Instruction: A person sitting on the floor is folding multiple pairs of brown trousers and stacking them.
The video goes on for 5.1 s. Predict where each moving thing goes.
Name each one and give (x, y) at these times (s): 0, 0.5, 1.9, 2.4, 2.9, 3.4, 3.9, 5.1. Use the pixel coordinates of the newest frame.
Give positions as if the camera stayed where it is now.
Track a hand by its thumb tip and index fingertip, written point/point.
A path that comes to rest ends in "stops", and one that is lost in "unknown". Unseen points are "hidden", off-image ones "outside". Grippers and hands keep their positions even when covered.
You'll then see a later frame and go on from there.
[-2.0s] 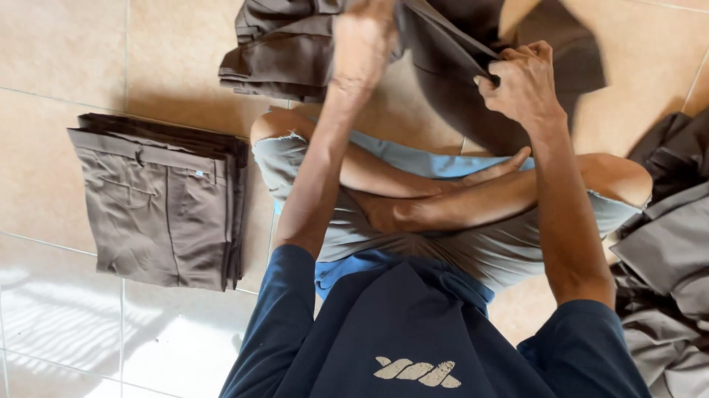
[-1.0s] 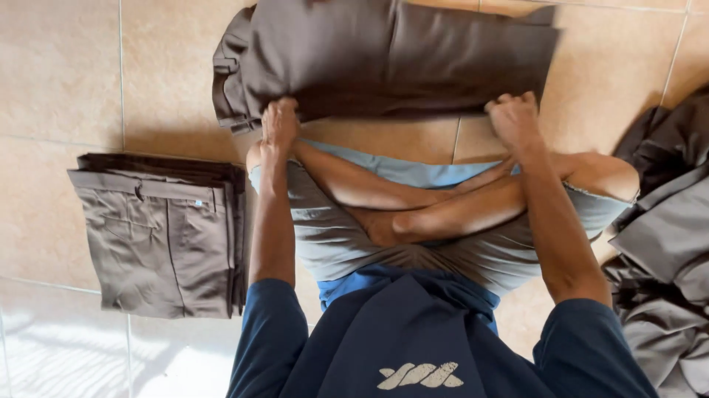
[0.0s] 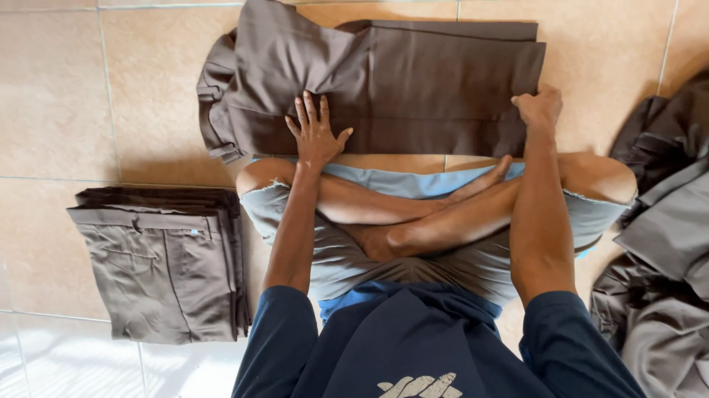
brown trousers: (374, 88) (366, 87) (345, 74) (345, 75) (348, 77) (350, 79) (348, 78) (360, 83)
left hand: (345, 125)/(320, 94) (285, 74)/(281, 70) (365, 150)/(361, 132) (362, 139)/(356, 122) (359, 73)/(354, 47) (354, 93)/(343, 68) (353, 102)/(342, 82) (370, 105)/(351, 80)
right hand: (520, 99)/(526, 95) (519, 88)/(535, 100) (412, 31)/(409, 7) (398, 18)/(411, 25) (408, 62)/(430, 31) (501, 77)/(513, 80) (513, 78)/(521, 88) (526, 87)/(538, 82)

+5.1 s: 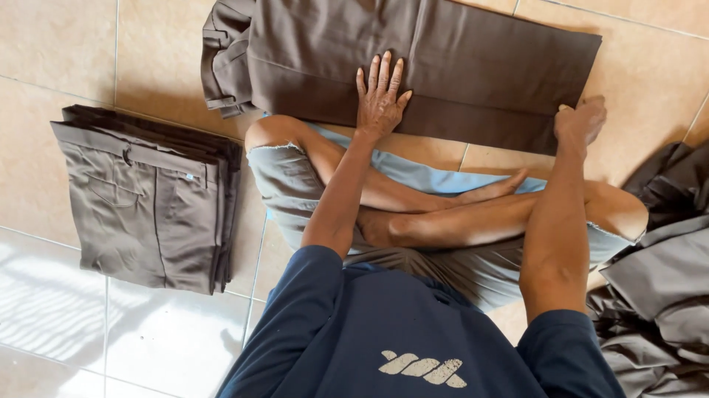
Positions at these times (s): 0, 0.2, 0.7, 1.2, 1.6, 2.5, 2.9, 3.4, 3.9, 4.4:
brown trousers: (404, 66) (404, 64) (397, 53) (404, 57) (390, 59) (372, 62) (396, 68) (408, 69) (379, 67) (350, 63)
left hand: (412, 92)/(399, 60) (410, 92)/(397, 59) (401, 95)/(395, 67) (412, 104)/(413, 81) (422, 112)/(421, 89) (421, 113)/(418, 88) (451, 123)/(452, 97) (467, 129)/(468, 104) (468, 74)/(473, 74) (323, 79)/(317, 71)
right hand: (566, 109)/(579, 107) (565, 107)/(578, 108) (565, 97)/(575, 99) (582, 98)/(588, 99) (524, 104)/(539, 99) (528, 93)/(545, 88) (563, 104)/(571, 107) (533, 116)/(556, 108) (467, 101)/(468, 94) (483, 76)/(484, 83)

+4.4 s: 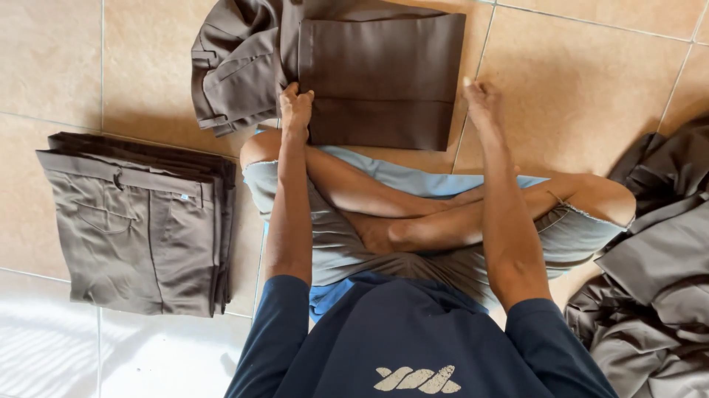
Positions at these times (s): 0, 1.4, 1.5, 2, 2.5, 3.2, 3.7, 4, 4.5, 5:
brown trousers: (338, 75) (407, 87) (407, 88) (431, 82) (411, 80) (401, 74) (406, 72) (398, 77) (393, 73) (400, 68)
left hand: (312, 93)/(305, 85) (311, 106)/(315, 115) (284, 103)/(311, 104) (315, 53)/(323, 58) (302, 90)/(289, 110) (314, 82)/(309, 89) (308, 103)/(302, 107) (306, 120)/(297, 120) (271, 78)/(276, 83) (309, 114)/(309, 113)
right hand: (469, 82)/(471, 89) (411, 157)/(439, 114) (410, 163)/(436, 114) (420, 151)/(442, 111) (433, 137)/(440, 115) (403, 169)/(416, 124) (405, 168)/(420, 122) (392, 164)/(406, 124) (362, 139)/(368, 128) (367, 132)/(376, 122)

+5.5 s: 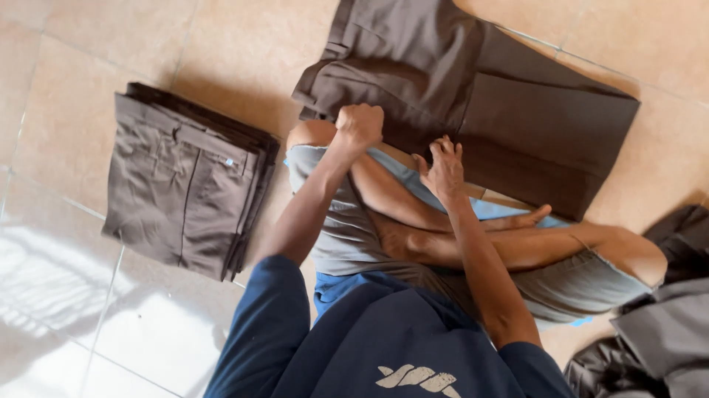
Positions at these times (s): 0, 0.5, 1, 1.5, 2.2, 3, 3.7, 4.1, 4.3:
brown trousers: (465, 97) (473, 101) (468, 97) (473, 93) (478, 95) stops
left hand: (372, 118)/(368, 121) (451, 126)/(452, 99) (483, 116)/(464, 96) (481, 104)/(481, 97) (491, 102)/(482, 89) (485, 111)/(487, 88) (490, 119)/(482, 86) (480, 118)/(486, 98) (480, 117)/(487, 98)
right hand: (414, 156)/(430, 148) (463, 148)/(496, 128) (537, 141)/(558, 118) (608, 111)/(621, 89) (624, 105)/(654, 105) (618, 138)/(629, 152) (614, 148)/(623, 158) (612, 157)/(620, 161) (621, 154)/(628, 153)

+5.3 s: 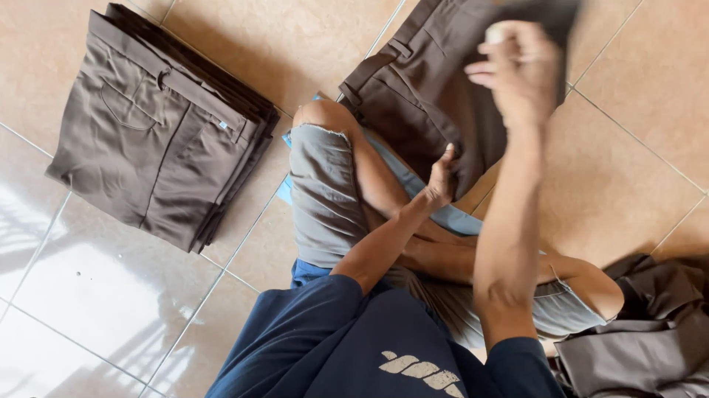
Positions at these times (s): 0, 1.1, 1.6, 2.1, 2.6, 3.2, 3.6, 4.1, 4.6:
brown trousers: (449, 94) (474, 114) (469, 110) (471, 102) (466, 101) (466, 99) (467, 99) (562, 44) (504, 85)
left hand: (452, 141)/(471, 147) (475, 200)/(479, 181) (483, 189)/(481, 146) (482, 194)/(479, 146) (479, 196)/(479, 147) (422, 84)/(412, 64) (413, 83)/(406, 64) (635, 85)/(611, 66) (456, 157)/(458, 141)
right hand: (507, 45)/(508, 39) (550, 138)/(560, 129) (576, 130)/(582, 132) (557, 121)/(552, 131) (531, 107)/(553, 95) (518, 111)/(548, 101) (497, 123)/(528, 114) (659, 96)/(655, 46) (496, 151)/(487, 162)

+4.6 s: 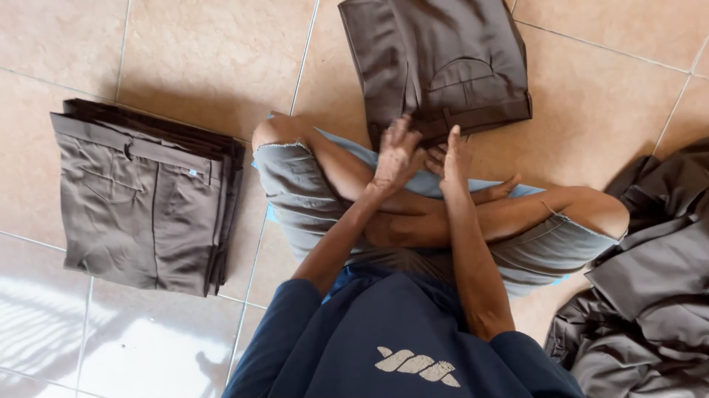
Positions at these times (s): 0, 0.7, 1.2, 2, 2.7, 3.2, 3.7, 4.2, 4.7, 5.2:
brown trousers: (441, 64) (454, 88) (455, 80) (459, 95) (458, 90) (458, 93) (457, 95) (455, 94) (458, 83) (454, 73)
left hand: (418, 150)/(414, 134) (431, 169)/(421, 174) (379, 114)/(365, 107) (369, 118)/(363, 114) (369, 115)/(368, 114) (368, 112)/(359, 116) (363, 109)/(360, 113) (366, 112)/(356, 111) (364, 114)/(356, 114) (359, 114)/(353, 113)
right hand: (457, 129)/(456, 140) (495, 127)/(515, 133) (517, 95)/(533, 91) (491, 168)/(496, 169) (489, 172)/(489, 169) (483, 176)/(489, 171) (486, 171)/(491, 173) (491, 164)/(497, 163) (526, 55)/(528, 40) (507, 32)/(518, 9)

